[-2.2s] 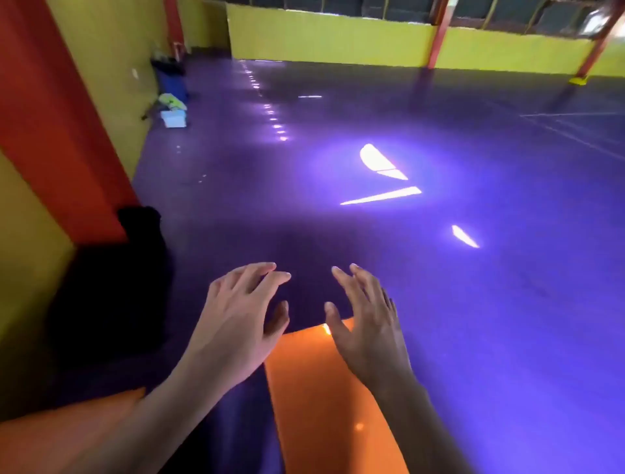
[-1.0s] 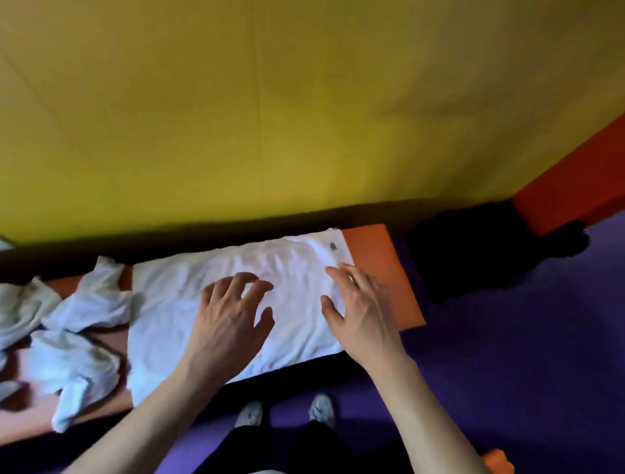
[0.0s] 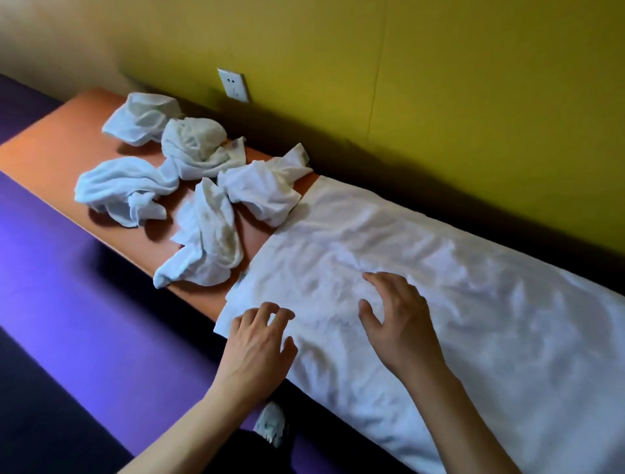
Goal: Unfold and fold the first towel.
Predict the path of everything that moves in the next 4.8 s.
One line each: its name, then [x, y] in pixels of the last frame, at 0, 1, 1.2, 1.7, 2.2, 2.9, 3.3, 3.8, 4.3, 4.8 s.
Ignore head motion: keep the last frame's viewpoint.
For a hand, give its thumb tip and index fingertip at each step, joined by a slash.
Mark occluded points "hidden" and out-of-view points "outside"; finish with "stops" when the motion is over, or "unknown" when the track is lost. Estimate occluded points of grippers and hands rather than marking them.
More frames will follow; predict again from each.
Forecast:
plain white towel: [439, 318] [399, 332] [419, 333] [444, 342] [498, 376] [520, 385] [550, 411] [563, 426] [571, 436] outside
left hand: [288, 341]/[289, 324] [240, 317]/[239, 313] [271, 330]/[270, 323] [316, 366]/[321, 364] outside outside [417, 468]/[419, 455] [430, 464]/[426, 473] outside outside
right hand: [364, 305]/[365, 280] [302, 258]/[309, 245] [293, 220]/[321, 222] [380, 201]/[382, 216] outside/[604, 281] outside outside outside outside outside

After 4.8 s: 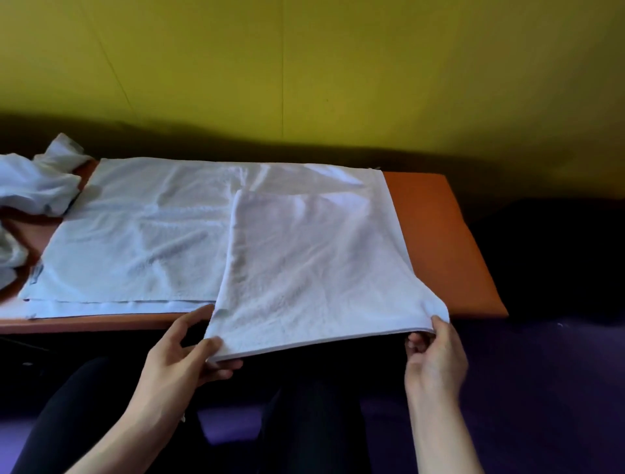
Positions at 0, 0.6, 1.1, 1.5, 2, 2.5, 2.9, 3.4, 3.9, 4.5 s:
plain white towel: [317, 269] [316, 245] [314, 242] [316, 238] [328, 232] [360, 224] [353, 235] [352, 229] [382, 224] [415, 202]
left hand: [217, 339]/[221, 316] [233, 198]/[228, 211] [241, 200]/[229, 203] [244, 246]/[235, 251] [289, 235]/[284, 221] [342, 236]/[340, 224] [335, 231]/[317, 222] [338, 203]/[331, 211] [376, 187]/[368, 185] [421, 213]/[419, 194]
right hand: [428, 318]/[427, 314] [390, 183]/[392, 186] [363, 182]/[376, 177] [311, 239]/[311, 234] [260, 197]/[277, 205] [380, 194]/[384, 199] [403, 219]/[406, 230] [397, 229]/[394, 242] [430, 219]/[433, 213] [440, 208]/[451, 194]

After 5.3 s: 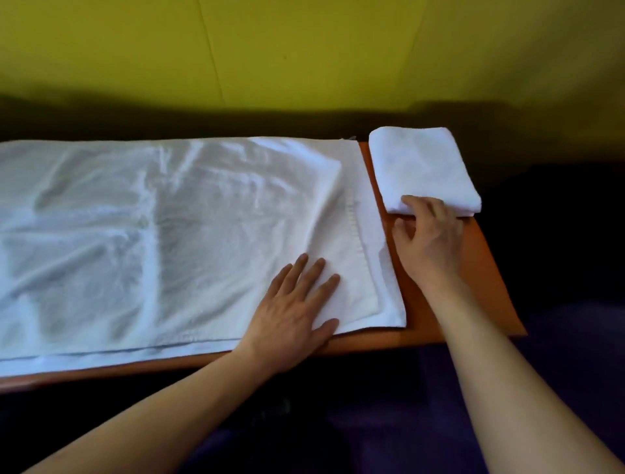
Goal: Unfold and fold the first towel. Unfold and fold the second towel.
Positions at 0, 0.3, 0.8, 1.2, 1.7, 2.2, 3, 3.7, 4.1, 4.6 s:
off-white towel with label: [151, 239] [151, 239] [160, 236] [174, 242] [189, 238] [178, 251] [161, 248] [145, 237] [156, 281] [158, 266]
left hand: [335, 320]/[333, 278] [325, 331]/[325, 312] [301, 304]/[300, 293] [297, 289]/[280, 303] [20, 273]/[36, 295] outside outside outside outside outside
right hand: [400, 223]/[405, 204] [365, 265]/[365, 263] [336, 194]/[333, 211] [323, 174]/[327, 181] [184, 82]/[181, 84] outside [82, 263]/[113, 265] [65, 283]/[87, 288] [131, 386]/[134, 377] [126, 281]/[129, 283]

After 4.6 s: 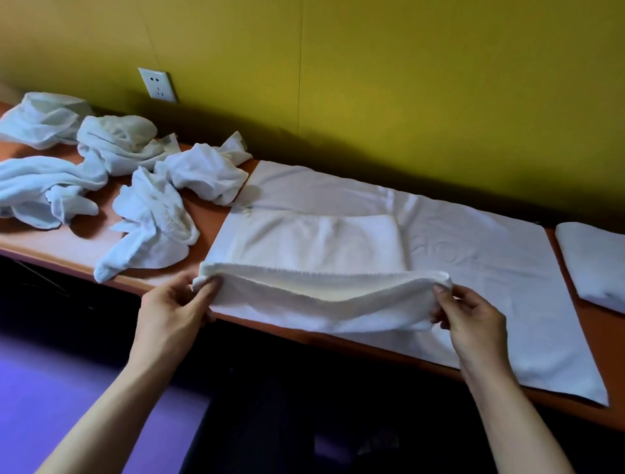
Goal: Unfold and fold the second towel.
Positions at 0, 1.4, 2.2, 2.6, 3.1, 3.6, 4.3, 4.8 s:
off-white towel with label: [320, 274] [320, 248] [254, 222] [247, 232] [266, 236] [367, 255] outside outside
left hand: [219, 279]/[220, 288] [286, 276]/[286, 254] [222, 278]/[227, 265] [227, 254]/[220, 249] [243, 248]/[237, 260] [332, 274]/[317, 272] [591, 381]/[571, 360] outside/[605, 340]
right hand: [439, 288]/[437, 289] [394, 264]/[400, 278] [235, 240]/[241, 227] [294, 232]/[294, 229] [298, 243]/[300, 252] [390, 256]/[389, 259] outside outside

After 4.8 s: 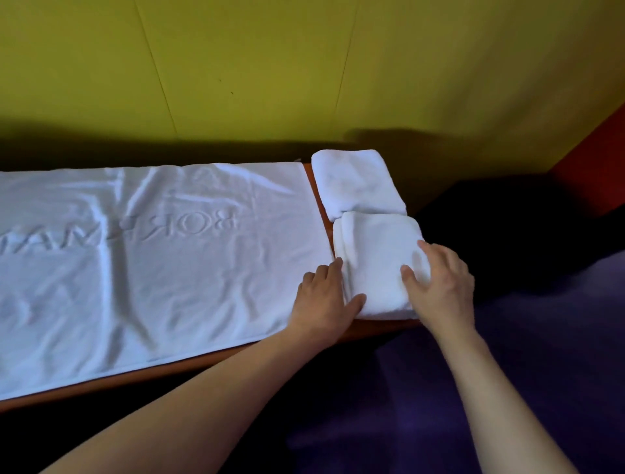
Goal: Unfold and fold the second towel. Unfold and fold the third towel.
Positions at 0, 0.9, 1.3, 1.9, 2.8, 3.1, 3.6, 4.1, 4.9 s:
white towel with embossed lettering: [122, 259] [101, 264] [119, 278] [92, 272] outside outside outside outside outside
left hand: [360, 294]/[337, 258] [285, 291]/[273, 296] [295, 355]/[284, 349] [169, 327]/[188, 324] outside outside outside outside outside
right hand: [405, 269]/[422, 245] [309, 192]/[303, 226] [289, 210]/[308, 219] [267, 121]/[263, 126] outside outside [52, 314]/[57, 298] [92, 350]/[101, 357] [162, 395]/[131, 395]

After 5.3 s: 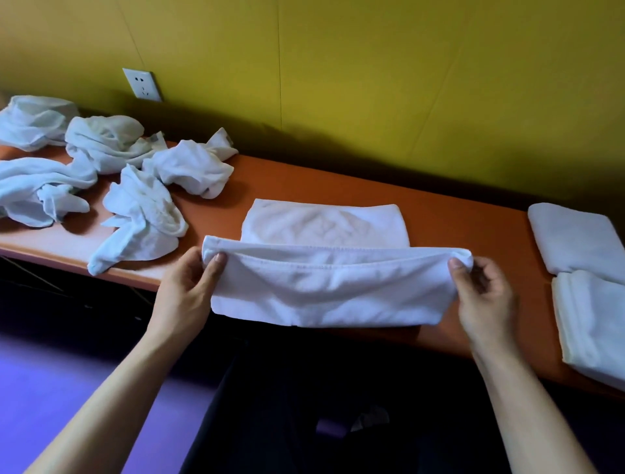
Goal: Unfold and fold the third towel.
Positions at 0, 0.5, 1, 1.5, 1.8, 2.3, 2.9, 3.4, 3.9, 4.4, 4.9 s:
white towel with embossed lettering: [330, 274] [325, 239] [327, 247] [341, 250] [358, 264] [371, 266] [371, 281] [383, 322] [380, 291] [361, 277] [368, 288]
left hand: [223, 253]/[220, 274] [234, 180]/[229, 212] [276, 216]/[269, 203] [310, 265]/[328, 247] [326, 245]/[353, 238] [354, 337]/[350, 298] [332, 341]/[336, 333] [343, 378]/[342, 340] [330, 278]/[320, 287] [324, 253]/[300, 258] [316, 272]/[311, 293]
right hand: [456, 260]/[457, 263] [417, 192]/[414, 202] [387, 211]/[390, 192] [379, 243]/[380, 228] [406, 292]/[409, 277] [401, 313]/[415, 294] [421, 376]/[407, 339] [436, 334]/[434, 331] [426, 286]/[430, 290] [406, 263]/[416, 265] [406, 295]/[413, 313]

